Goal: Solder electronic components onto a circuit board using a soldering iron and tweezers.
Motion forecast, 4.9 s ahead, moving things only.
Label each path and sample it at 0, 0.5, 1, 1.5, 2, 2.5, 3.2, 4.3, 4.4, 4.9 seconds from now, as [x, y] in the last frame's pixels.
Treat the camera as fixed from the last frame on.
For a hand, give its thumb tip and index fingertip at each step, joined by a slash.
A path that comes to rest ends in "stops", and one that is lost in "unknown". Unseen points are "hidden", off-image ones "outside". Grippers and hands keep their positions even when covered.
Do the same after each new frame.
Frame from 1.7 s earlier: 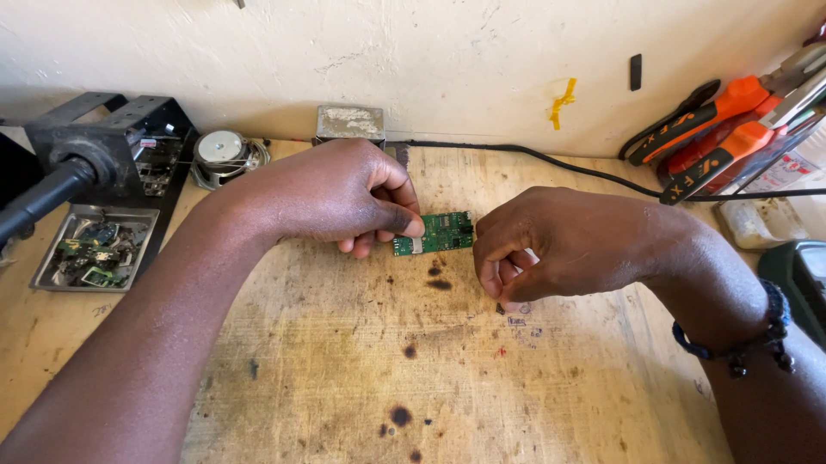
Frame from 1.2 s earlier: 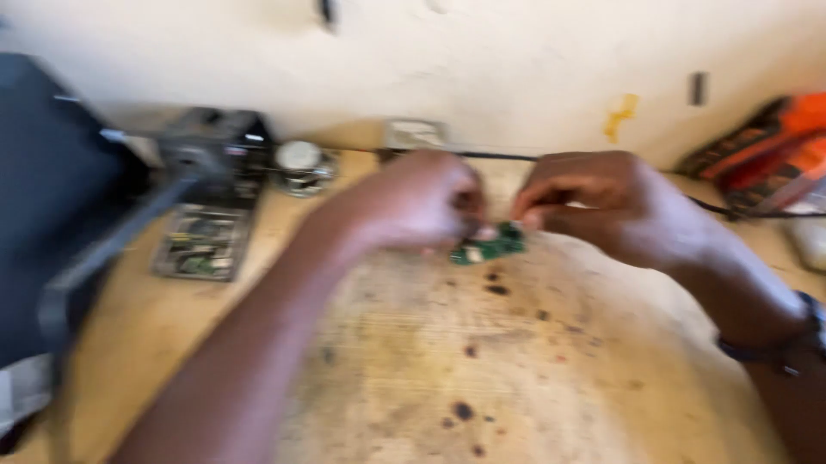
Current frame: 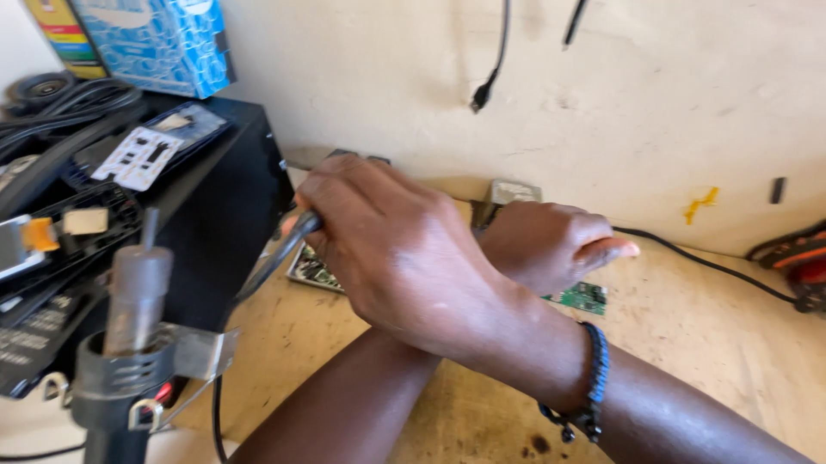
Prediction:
black soldering iron: [314, 219] [558, 115] [311, 192] [318, 233] stops
black and steel tweezers: hidden hidden hidden hidden hidden hidden outside [795, 282] [759, 270] [756, 204]
small clear tub of flux: outside outside outside outside outside outside outside [752, 313] [722, 298] [713, 294]
left hand: [629, 247]/[584, 256] [620, 267]/[576, 261] [630, 266]/[575, 263] [625, 266]/[579, 267] [592, 244]/[556, 256] [634, 257]/[597, 267] [631, 254]/[590, 267] [632, 242]/[591, 261] [635, 242]/[591, 261] [634, 239]/[597, 256]
right hand: [312, 210]/[301, 200] [526, 129]/[521, 123] [302, 207]/[300, 194] [320, 303]/[260, 321] [702, 188]/[687, 176] outside outside [738, 319]/[768, 304] [711, 310]/[737, 291] [755, 153]/[715, 196]

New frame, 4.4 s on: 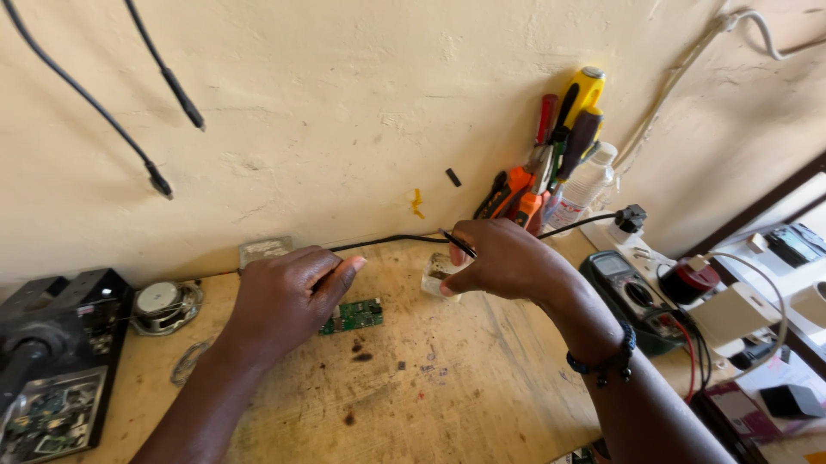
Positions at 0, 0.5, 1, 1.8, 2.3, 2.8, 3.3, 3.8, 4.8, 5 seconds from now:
black and steel tweezers: [458, 242] [423, 201] [451, 201] [459, 220] [457, 214] [438, 229] [424, 255] [419, 264] stops
small clear tub of flux: [440, 275] [431, 275] [431, 275] [435, 270] [399, 249] [382, 248] [375, 250] [373, 252] [375, 251] [380, 249]
left hand: [358, 259]/[341, 285] [357, 257]/[344, 279] [362, 260]/[356, 271] [431, 290]/[411, 221] [390, 275]/[399, 210] [368, 268]/[390, 224] [376, 273]/[385, 234] [379, 273]/[383, 239] [384, 276]/[375, 244] [384, 273]/[375, 243]
right hand: [439, 286]/[457, 262] [404, 166]/[400, 203] [428, 229]/[432, 208] [448, 243]/[442, 234] [428, 231]/[436, 220] [405, 245]/[412, 236] [392, 254]/[389, 259] [386, 257]/[383, 268] stops

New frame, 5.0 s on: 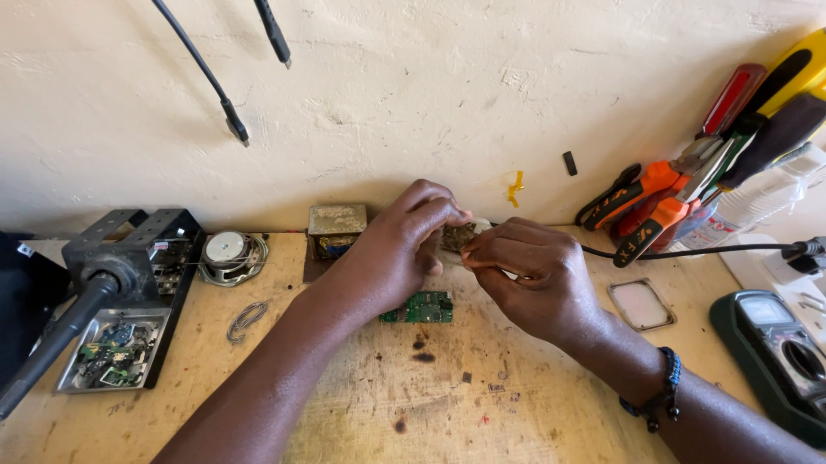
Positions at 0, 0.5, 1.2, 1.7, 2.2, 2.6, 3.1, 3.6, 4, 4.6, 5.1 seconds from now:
small green circuit board: [418, 308] [418, 308] [418, 308] [418, 308] [418, 308] [418, 308] [412, 307] [406, 304] [395, 312] stops
black and steel tweezers: [508, 272] [517, 266] [520, 264] [519, 270] [515, 250] [533, 230] [495, 270] [474, 271] [449, 286] [449, 293] [449, 297]
left hand: [461, 266]/[456, 229] [446, 258]/[446, 228] [440, 256]/[442, 225] [440, 258]/[441, 224] [450, 259]/[450, 222] [445, 250]/[455, 221] [400, 306]/[407, 313] [398, 337]/[394, 301] [385, 347]/[386, 307] [380, 348]/[382, 314] [381, 348]/[383, 314]
right hand: [474, 251]/[470, 267] [476, 251]/[469, 264] [475, 248]/[470, 255] [471, 252]/[467, 260] [484, 249]/[492, 243] [516, 235]/[524, 225] [524, 270]/[509, 261] [485, 275]/[452, 266] [476, 276]/[443, 279] [478, 281]/[448, 285] [476, 284]/[447, 288]

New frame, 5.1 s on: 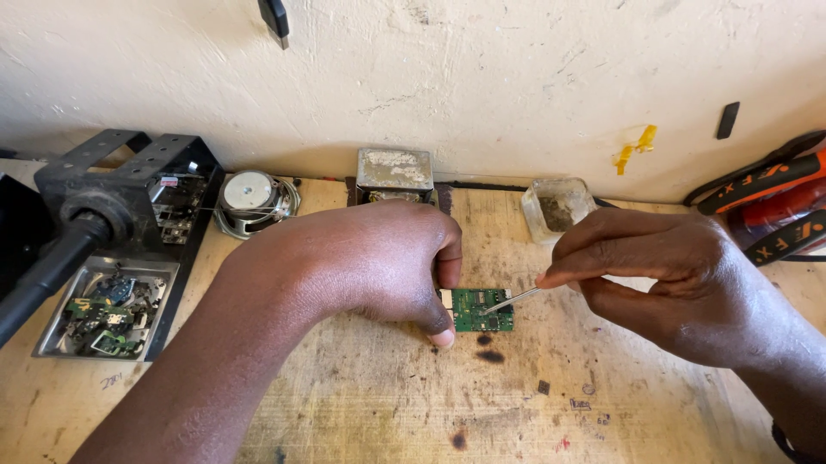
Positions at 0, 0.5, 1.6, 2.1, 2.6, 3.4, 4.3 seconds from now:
small green circuit board: [474, 311] [473, 311] [474, 310] [471, 310] [468, 315] [485, 331] [489, 336]
black and steel tweezers: [536, 290] [534, 293] [550, 277] [546, 271] [544, 279] [532, 273] [571, 264]
left hand: [440, 345]/[442, 300] [442, 347]/[441, 301] [440, 349]/[427, 318] [445, 352]/[424, 316] [434, 289]/[447, 303] [443, 340]/[446, 361] [461, 340]/[498, 299]
right hand: [574, 276]/[536, 279] [571, 281]/[531, 284] [588, 266]/[551, 267] [564, 267]/[555, 268] [565, 268]/[555, 274] [553, 288]/[532, 291] [588, 280]/[580, 266]

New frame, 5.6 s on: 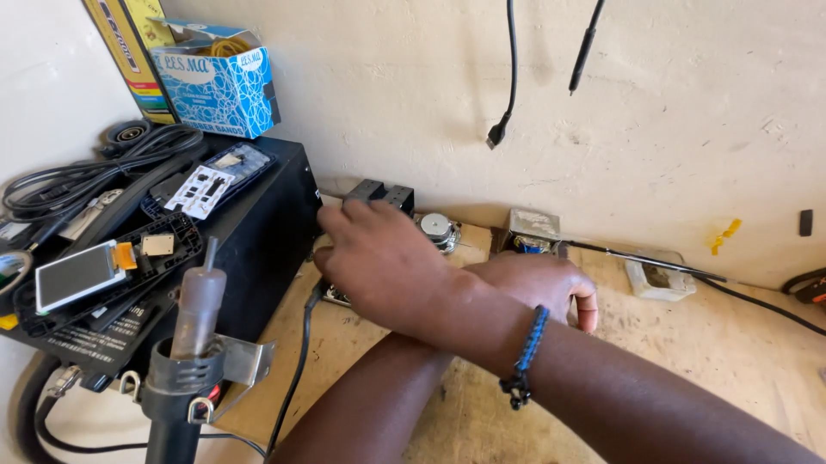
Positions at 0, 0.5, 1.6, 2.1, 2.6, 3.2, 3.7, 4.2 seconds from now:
black soldering iron: [320, 286] [805, 95] [649, 233] [651, 242] [678, 237] [656, 238] [664, 235] [720, 232]
left hand: [553, 336]/[579, 335] [570, 368]/[579, 332] [495, 273]/[534, 280] [501, 278]/[528, 283] [503, 281]/[525, 288] [508, 278]/[528, 287] [505, 278]/[531, 288] [518, 283]/[544, 288]
right hand: [342, 262]/[334, 263] [798, 63]/[745, 79] [601, 248]/[615, 244] [603, 256]/[604, 249] [622, 238]/[626, 251] [611, 237]/[616, 255] [614, 237]/[621, 246] [655, 245]/[665, 246]

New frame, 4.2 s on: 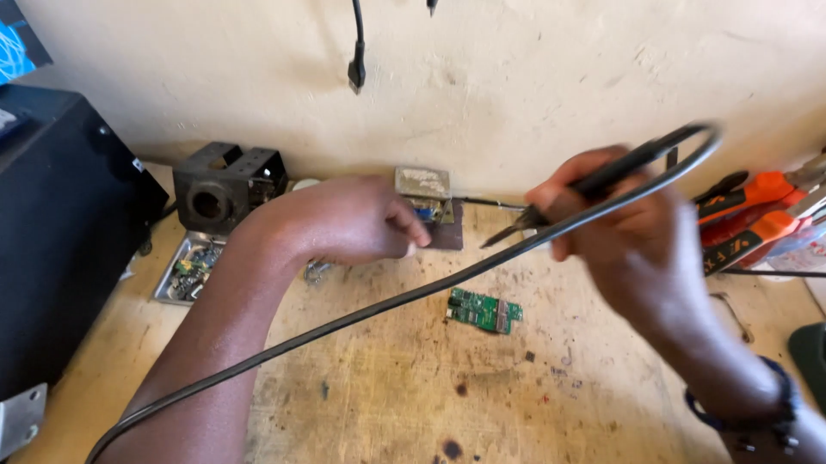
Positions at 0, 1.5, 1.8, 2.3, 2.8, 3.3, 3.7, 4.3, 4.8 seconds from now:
black soldering iron: [600, 179] [614, 224] [605, 231] [601, 236] [596, 237] stops
left hand: [402, 255]/[434, 256] [464, 325]/[459, 303] stops
right hand: [538, 199]/[548, 199] [552, 236]/[580, 226] [557, 241]/[579, 226] [550, 248]/[572, 231] [546, 249]/[570, 231] [550, 245]/[575, 232] [546, 246]/[570, 231] [540, 246]/[571, 232] [537, 249]/[569, 232]

